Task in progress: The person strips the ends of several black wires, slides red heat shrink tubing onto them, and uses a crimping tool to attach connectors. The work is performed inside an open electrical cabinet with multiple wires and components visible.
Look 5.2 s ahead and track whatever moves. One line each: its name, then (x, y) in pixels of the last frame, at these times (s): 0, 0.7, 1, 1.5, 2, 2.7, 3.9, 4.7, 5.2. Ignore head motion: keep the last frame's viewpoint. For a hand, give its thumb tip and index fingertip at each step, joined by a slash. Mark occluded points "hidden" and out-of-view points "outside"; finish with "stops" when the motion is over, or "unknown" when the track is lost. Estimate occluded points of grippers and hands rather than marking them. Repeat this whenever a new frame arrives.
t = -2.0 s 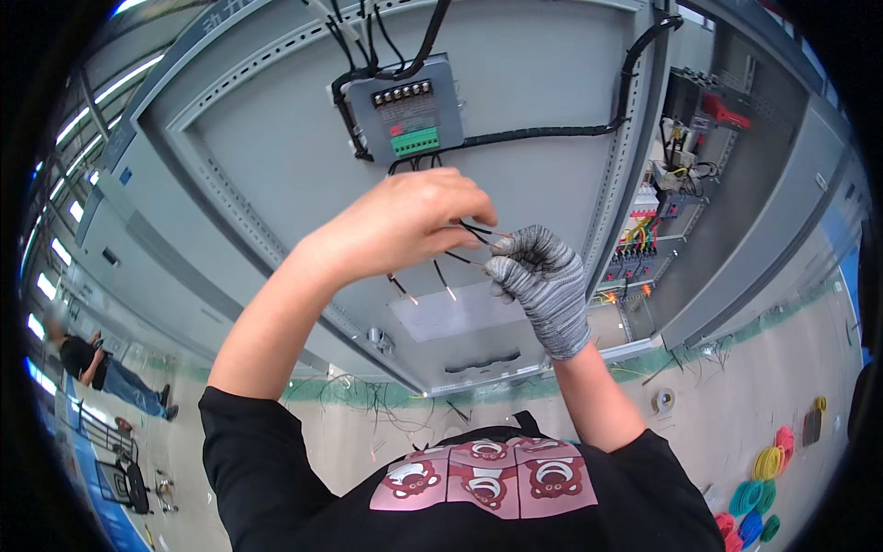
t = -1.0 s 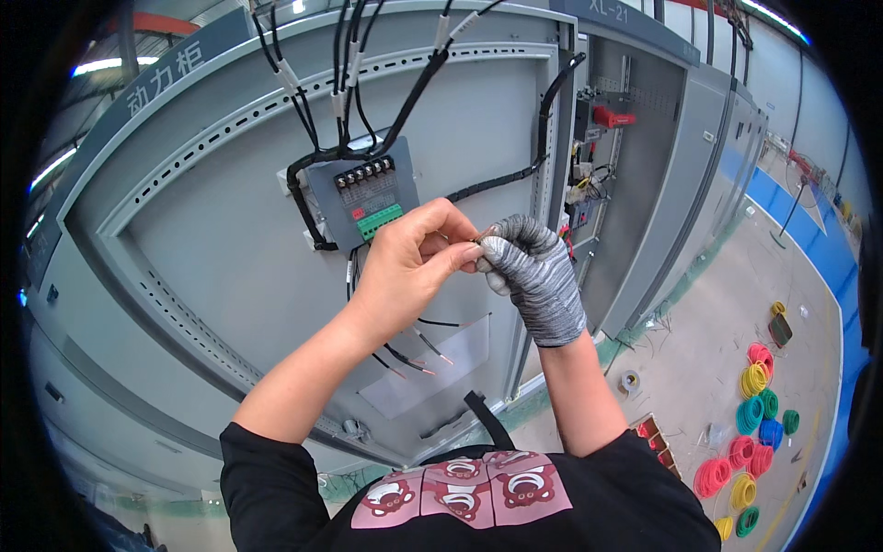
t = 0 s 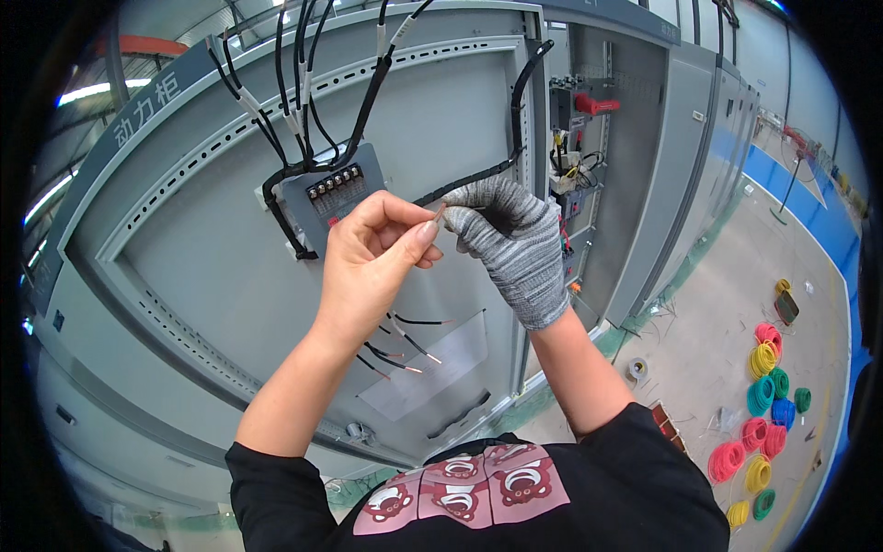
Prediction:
left hand: (431, 225)/(428, 225) (423, 223)/(420, 225) (427, 222)/(424, 224) (431, 219)/(429, 224) (436, 220)/(435, 226) (445, 231)/(441, 237) (442, 226)/(444, 232) stops
right hand: (450, 215)/(448, 202) (450, 219)/(445, 199) (446, 223)/(441, 202) (455, 220)/(449, 198) (471, 207)/(457, 193) (455, 216)/(452, 210) (470, 211)/(467, 200) (483, 206)/(477, 192) (460, 202)/(457, 200)

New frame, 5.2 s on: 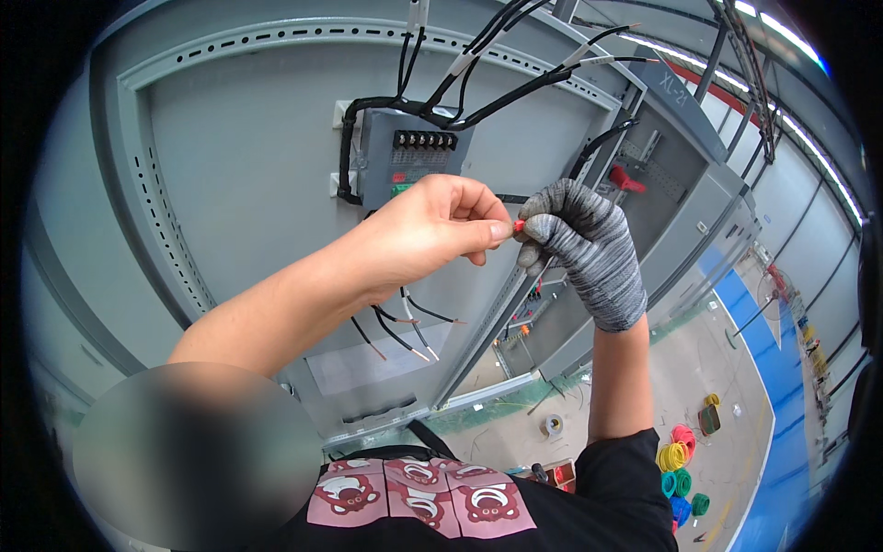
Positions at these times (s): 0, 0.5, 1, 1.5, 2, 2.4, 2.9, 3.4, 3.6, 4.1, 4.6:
left hand: (514, 232)/(506, 238) (520, 236)/(509, 240) (517, 236)/(505, 237) (514, 240)/(503, 233) (514, 236)/(502, 220) (505, 243)/(493, 224) (498, 244)/(490, 244) (500, 241)/(496, 242) (498, 241)/(494, 242) (499, 238)/(507, 235) (501, 226)/(508, 222)
right hand: (530, 219)/(523, 215) (533, 223)/(528, 218) (531, 231)/(526, 219) (527, 237)/(521, 223) (521, 236)/(513, 226) (518, 235)/(516, 225) (521, 234)/(516, 235) (533, 232)/(524, 224) (534, 225)/(524, 214) (533, 222)/(529, 222) (531, 226)/(532, 207)

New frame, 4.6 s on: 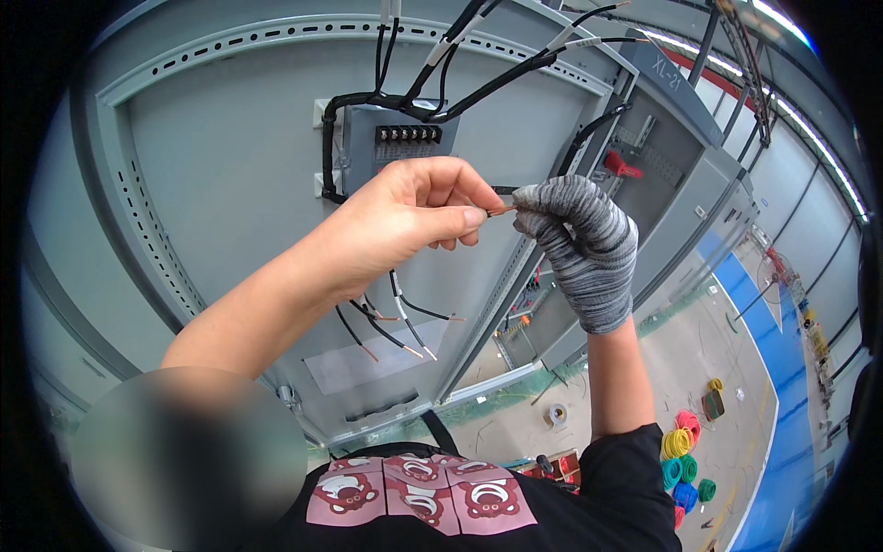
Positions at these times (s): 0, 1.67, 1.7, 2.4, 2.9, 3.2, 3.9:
pair of black wires: (493, 214) (510, 226) (507, 226) (506, 237) (504, 237) (504, 236) (491, 234)
left hand: (491, 220)/(500, 215) (506, 229)/(502, 240) (507, 229)/(503, 241) (507, 235)/(502, 248) (512, 237)/(504, 249) (510, 232)/(499, 243) (490, 238)/(496, 241)
right hand: (524, 218)/(524, 198) (528, 225)/(527, 206) (532, 224)/(531, 204) (533, 230)/(531, 219) (522, 233)/(526, 226) (521, 227)/(526, 227) (516, 228)/(516, 227)

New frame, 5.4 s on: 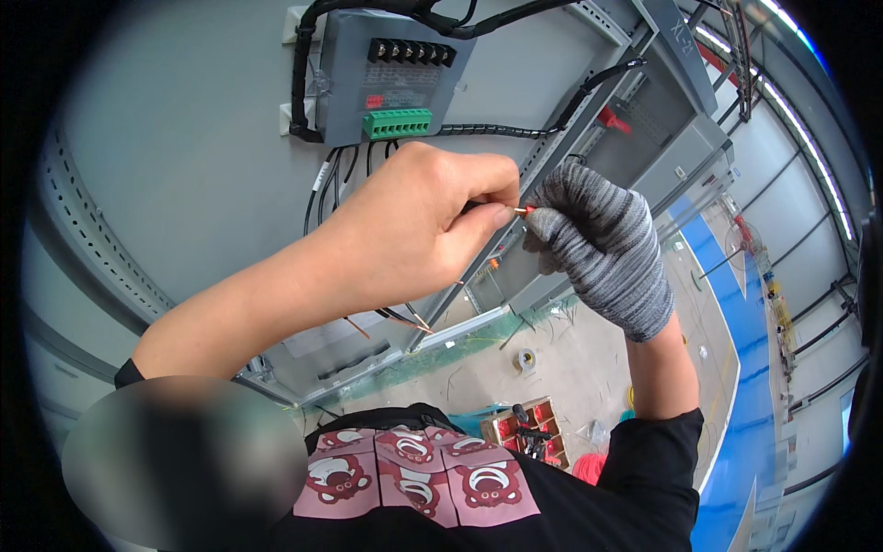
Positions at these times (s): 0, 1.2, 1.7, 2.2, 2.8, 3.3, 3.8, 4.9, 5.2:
pair of black wires: (476, 206) (506, 205) (504, 202) (464, 202) (501, 200) (452, 203) (495, 202) (454, 196) (492, 216)
red ferrule connector: (530, 211) (524, 208) (517, 206) (516, 212) (511, 212) (507, 212) (507, 204) (511, 203) (500, 214)
left hand: (495, 216)/(495, 216) (484, 215)/(483, 212) (485, 214)/(482, 212) (488, 215)/(482, 218) (487, 210)/(480, 209) (473, 218)/(463, 228) (470, 208)/(471, 212) (467, 199)/(471, 194) (478, 203)/(482, 196)
right hand: (533, 217)/(536, 214) (527, 216)/(530, 208) (522, 206)/(522, 205) (530, 216)/(528, 205) (516, 216)/(515, 199) (534, 234)/(522, 210) (514, 221)/(508, 208) (526, 206)/(515, 227) (517, 216)/(510, 218)

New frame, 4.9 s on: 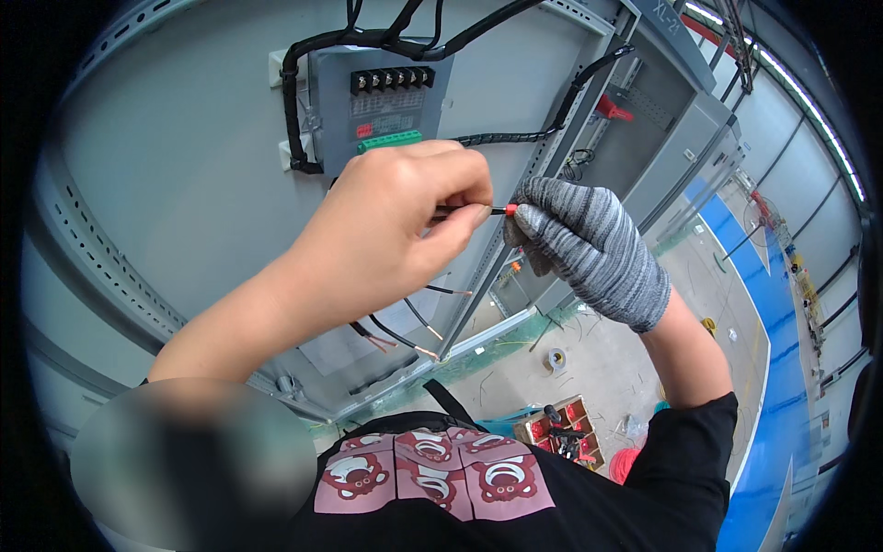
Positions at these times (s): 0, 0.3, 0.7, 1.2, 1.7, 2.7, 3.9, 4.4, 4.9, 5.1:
pair of black wires: (453, 210) (491, 225) (482, 188) (409, 152) (473, 201) (484, 201) (485, 199) (494, 211) (488, 217) (485, 213)
red ferrule connector: (510, 210) (500, 222) (510, 179) (435, 130) (494, 195) (497, 199) (507, 196) (506, 209) (498, 217) (494, 212)
left hand: (465, 211)/(468, 206) (476, 214)/(479, 207) (475, 198)/(464, 192) (419, 165)/(399, 157) (451, 204)/(453, 197) (462, 205)/(466, 204) (469, 212)/(470, 210) (474, 221)/(474, 216) (451, 227)/(456, 227) (448, 225)/(451, 225)
right hand: (524, 211)/(518, 232) (517, 222)/(511, 224) (491, 210)/(485, 185) (406, 192)/(408, 157) (503, 205)/(502, 187) (497, 199)/(497, 215) (513, 197)/(515, 200) (522, 218)/(516, 208) (518, 240)/(505, 220) (513, 238)/(502, 216)

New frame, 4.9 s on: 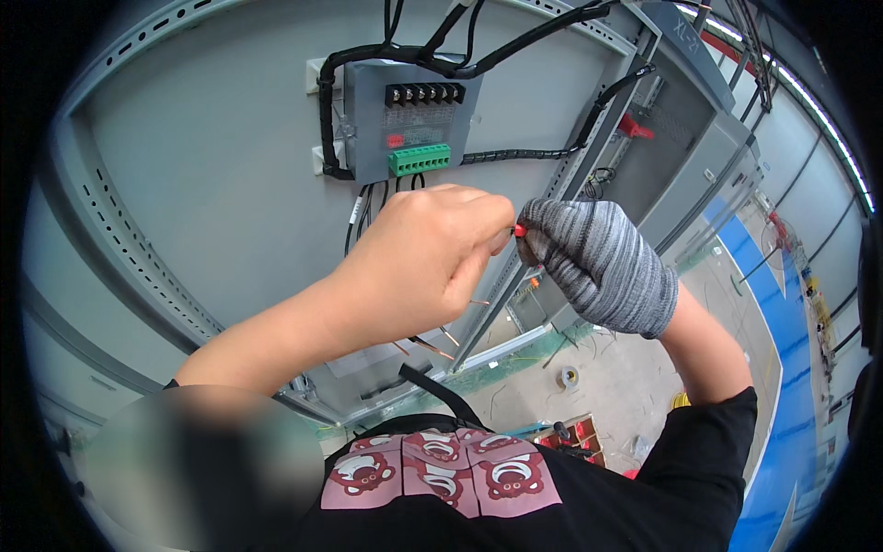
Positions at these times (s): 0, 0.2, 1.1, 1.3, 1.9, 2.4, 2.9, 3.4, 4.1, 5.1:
pair of black wires: (510, 230) (508, 226) (507, 229) (501, 223) (485, 208) (452, 248) (452, 248) (452, 248) (452, 248) hidden
red ferrule connector: (520, 230) (516, 226) (515, 229) (516, 222) (517, 199) (515, 263) (515, 263) (515, 263) (515, 263) hidden
red ferrule connector: hidden hidden hidden hidden hidden hidden hidden (519, 479) (479, 405) (423, 258)
single black wire: hidden hidden hidden hidden (351, 282) (351, 282) (351, 282) (351, 282) (351, 282) (390, 265)
left hand: (475, 239)/(478, 238) (471, 237)/(475, 236) (479, 237)/(473, 239) (478, 240)/(478, 242) (499, 216)/(498, 227) (423, 219)/(430, 208) (308, 313)/(310, 301) (325, 336)/(326, 326) (375, 296)/(392, 271) (404, 267)/(405, 261)
right hand: (538, 254)/(526, 234) (533, 252)/(523, 230) (527, 245)/(525, 236) (535, 236)/(525, 227) (561, 220)/(559, 197) outside outside (513, 484)/(502, 473) (482, 409)/(498, 394) (435, 255)/(432, 237)

